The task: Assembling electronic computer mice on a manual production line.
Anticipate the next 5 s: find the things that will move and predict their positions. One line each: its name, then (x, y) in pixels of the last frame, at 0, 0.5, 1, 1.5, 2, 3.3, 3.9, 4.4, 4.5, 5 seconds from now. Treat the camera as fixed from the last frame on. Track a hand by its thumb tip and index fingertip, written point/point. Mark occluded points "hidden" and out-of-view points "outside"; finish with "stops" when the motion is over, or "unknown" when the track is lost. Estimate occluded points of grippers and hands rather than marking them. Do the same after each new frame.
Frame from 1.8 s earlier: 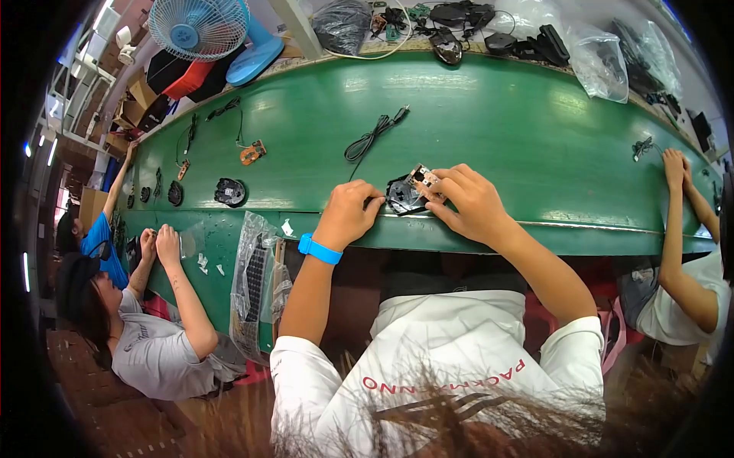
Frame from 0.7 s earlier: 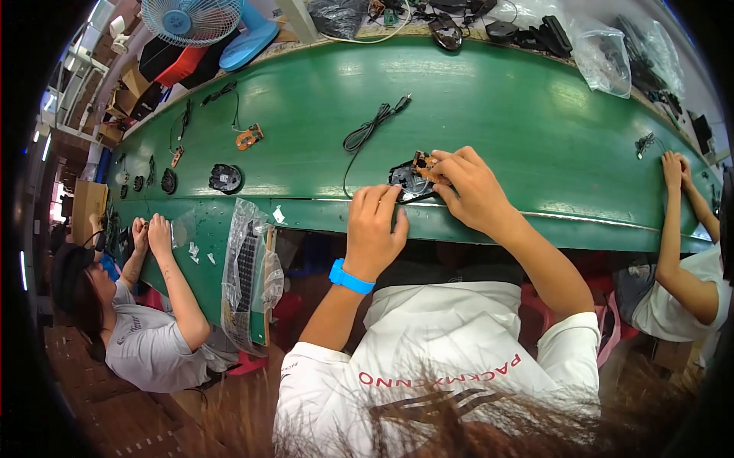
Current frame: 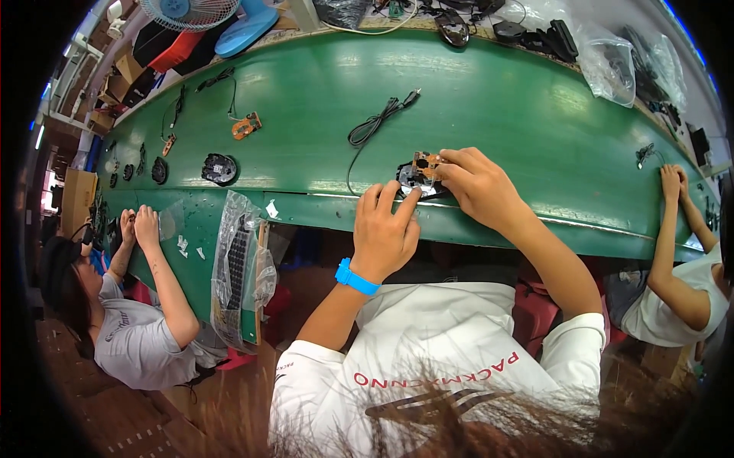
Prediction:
black mouse bottom shell: (420, 180) (425, 179) (430, 180) (435, 180) (438, 179) (461, 179) (466, 180) (479, 176) (477, 177) (497, 167)
orange circuit board with USB cable: (428, 166) (424, 176) (426, 179) (431, 178) (433, 178) (457, 180) (463, 182) (474, 176) (472, 176) (495, 167)
left hand: (410, 217)/(416, 190) (409, 219)/(421, 194) (404, 223)/(422, 199) (400, 227)/(425, 201) (403, 227)/(428, 201) (427, 217)/(445, 192) (438, 214)/(453, 192) (445, 196)/(461, 180) (444, 197)/(460, 180) (350, 198)/(352, 179)
right hand: (448, 182)/(440, 169) (447, 188)/(429, 180) (459, 190)/(433, 183) (464, 194)/(438, 185) (465, 201)/(442, 187) (487, 202)/(465, 183) (486, 212)/(471, 194) (515, 194)/(505, 175) (520, 194)/(511, 175) (552, 149)/(557, 124)

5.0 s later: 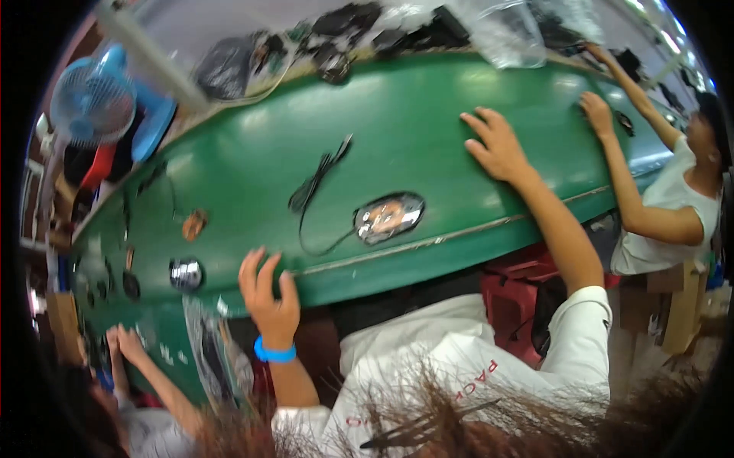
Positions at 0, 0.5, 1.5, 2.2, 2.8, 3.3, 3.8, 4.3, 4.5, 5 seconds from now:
black mouse bottom shell: (186, 274) (186, 274) (191, 275) (193, 274) (196, 274) (214, 257) (272, 222) (279, 226) stops
orange circuit board with USB cable: (194, 224) (194, 224) (194, 224) (194, 224) (194, 224) (194, 224) (194, 224) (215, 220) (224, 229) (210, 251)
left hand: (281, 278)/(276, 260) (283, 281)/(275, 266) (205, 292)/(185, 281) (213, 285)/(193, 275) (217, 285)/(183, 268) (234, 277)/(197, 257) (271, 255)/(244, 225) (208, 227)/(207, 220) (215, 231)/(214, 231) (209, 260)/(213, 254)
right hand: (468, 143)/(464, 116) (486, 76)/(494, 68) (498, 69)/(502, 56) (500, 69)/(504, 57) (502, 70)/(507, 58) (505, 70)/(509, 58) (505, 70)/(509, 58) (505, 67)/(512, 52) (508, 76)/(516, 60) (340, 195)/(299, 192)

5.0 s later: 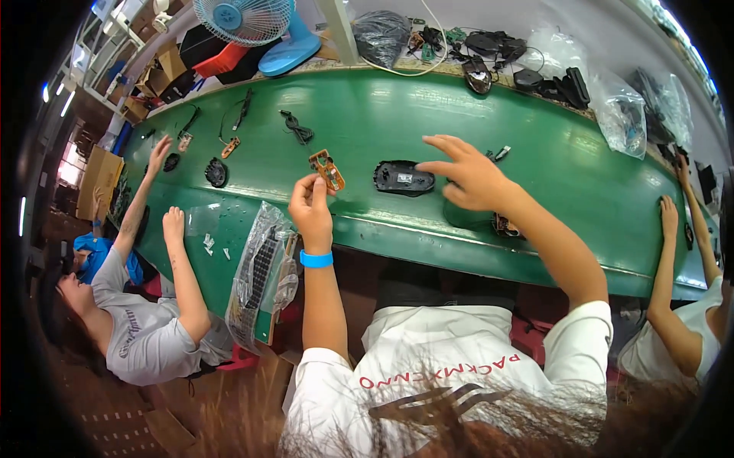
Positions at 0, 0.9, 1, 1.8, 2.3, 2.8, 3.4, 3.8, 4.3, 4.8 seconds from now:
black mouse bottom shell: (404, 177) (404, 177) (404, 177) (404, 177) (414, 182) (415, 182) (418, 183) (422, 184) (426, 183) (438, 187)
orange circuit board with USB cable: (327, 171) (349, 183) (375, 179) (432, 160) (426, 165) (419, 168) (425, 168) (429, 169) (432, 171) (441, 178)
left hand: (317, 178)/(321, 176) (341, 193)/(343, 189) (363, 191)/(364, 188) (387, 201)/(387, 189) (384, 179)/(383, 175) (381, 178)/(380, 174) (383, 180)/(388, 173) (402, 203)/(412, 181) (404, 206)/(409, 181) (412, 214)/(419, 187)
right hand: (454, 182)/(425, 163) (421, 186)/(404, 164) (410, 197)/(399, 172) (446, 181)/(442, 165) (441, 186)/(437, 170) (431, 190)/(430, 174) (437, 190)/(435, 169) (441, 187)/(436, 168) (446, 185)/(442, 172) (452, 190)/(448, 178)

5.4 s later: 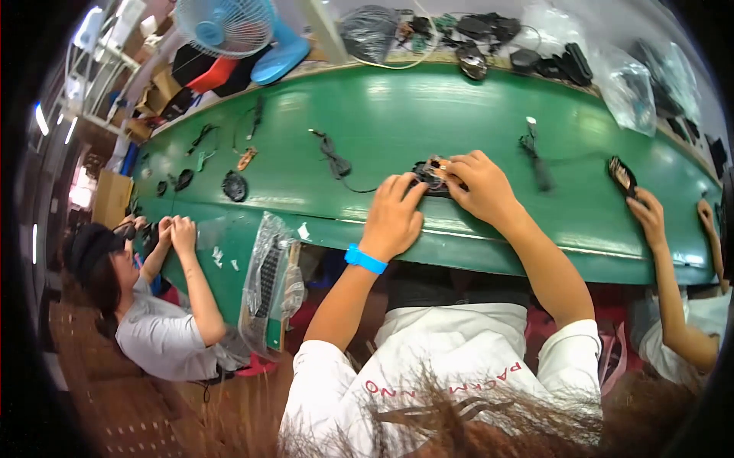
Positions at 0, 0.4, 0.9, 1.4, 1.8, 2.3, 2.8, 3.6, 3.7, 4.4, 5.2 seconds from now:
black mouse bottom shell: (434, 180) (443, 182) (444, 183) (452, 183) (456, 184) (461, 184) (464, 183) (475, 183) (476, 182) (481, 182) (505, 190)
orange circuit board with USB cable: (438, 167) (441, 174) (441, 179) (449, 180) (454, 181) (459, 179) (462, 178) (473, 182) (474, 181) (478, 181) (499, 189)
left hand: (416, 210)/(426, 185) (419, 215)/(433, 190) (411, 214)/(429, 194) (412, 209)/(434, 190) (418, 212)/(438, 193) (424, 217)/(444, 196) (428, 220)/(452, 196) (438, 220)/(460, 198) (438, 219)/(461, 198) (443, 216)/(466, 196) (427, 223)/(445, 197)
right hand: (454, 180)/(450, 168) (454, 191)/(445, 179) (460, 199)/(447, 191) (462, 203)/(447, 188) (471, 206)/(457, 190) (489, 215)/(475, 196) (486, 212)/(473, 192) (501, 213)/(488, 202) (503, 212)/(488, 201) (497, 215)/(482, 204) (543, 174)/(536, 158)

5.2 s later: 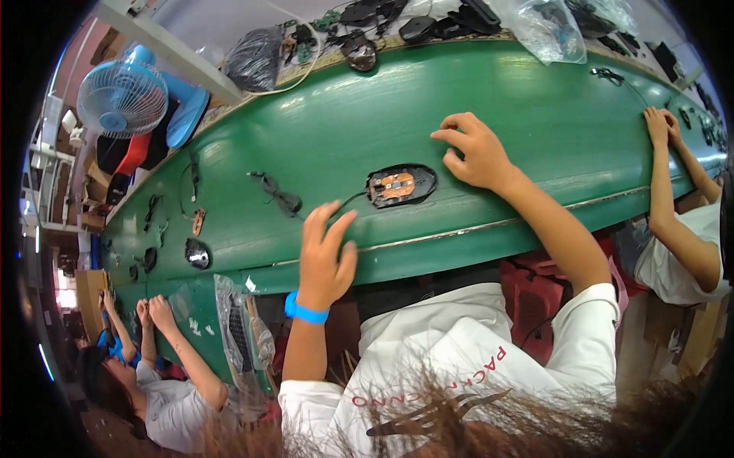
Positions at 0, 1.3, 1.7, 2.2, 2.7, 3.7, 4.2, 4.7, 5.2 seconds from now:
black mouse bottom shell: (401, 185) (401, 185) (401, 185) (401, 185) (401, 185) (401, 185) (412, 183) (406, 185) (399, 206)
orange circuit board with USB cable: (392, 187) (392, 187) (392, 187) (392, 187) (392, 187) (392, 187) (405, 185) (402, 187) (395, 209)
black mouse bottom shell: (197, 254) (197, 254) (199, 258) (224, 247) (259, 244) (272, 238) (275, 244) stops
orange circuit board with USB cable: (198, 221) (198, 221) (198, 221) (198, 221) (198, 221) (198, 221) (198, 221) (210, 219) (213, 225)
small clear plastic lens: hidden (548, 58) (524, 76) (498, 99) (465, 110) (312, 202) hidden hidden hidden
left hand: (344, 246)/(351, 215) (329, 259)/(312, 238) (207, 267)/(193, 254) (240, 250)/(235, 250) (270, 247)/(244, 229) (289, 248)/(273, 232) (254, 246)/(242, 232) (205, 228)/(205, 212) (212, 230)/(211, 223)
right hand: (454, 146)/(440, 132) (542, 57)/(544, 49) (523, 80)/(522, 70) (506, 99)/(501, 93) (474, 110)/(470, 106) (320, 206)/(310, 200) (417, 158)/(412, 151) (414, 166)/(408, 160) (408, 156)/(405, 151)

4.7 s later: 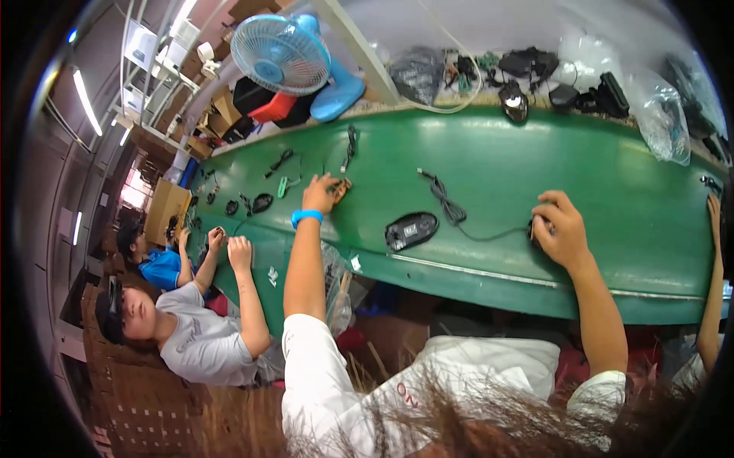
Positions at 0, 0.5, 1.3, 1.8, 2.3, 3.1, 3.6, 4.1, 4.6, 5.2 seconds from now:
black mouse bottom shell: (539, 230) (536, 241) (535, 249) stops
orange circuit board with USB cable: (537, 230) (533, 241) (531, 249) stops
black mouse bottom shell: (412, 230) (412, 230) (412, 230) (412, 230) (412, 230) (423, 238) (424, 237) (429, 237) (430, 238) (436, 239)
orange circuit board with USB cable: (341, 189) (345, 195) (374, 212) (383, 217) (423, 209) (426, 224) (427, 226) (429, 226) (426, 236) (429, 239)
left hand: (331, 195)/(337, 181) (338, 199)/(339, 193) (377, 222)/(373, 220) (384, 249)/(375, 240) (397, 254)/(397, 248) (400, 244)/(398, 242) (402, 244)/(401, 239) (422, 256)/(421, 244) (425, 264)/(428, 247) (418, 267)/(429, 251)
right hand: (542, 219)/(540, 212) (542, 208)/(542, 204) (381, 221)/(388, 211) (403, 237)/(399, 220) (445, 224)/(434, 211) (445, 240)/(438, 226) (445, 239)/(438, 227) (451, 235)/(443, 227) (454, 240)/(435, 235) (462, 244)/(442, 239)

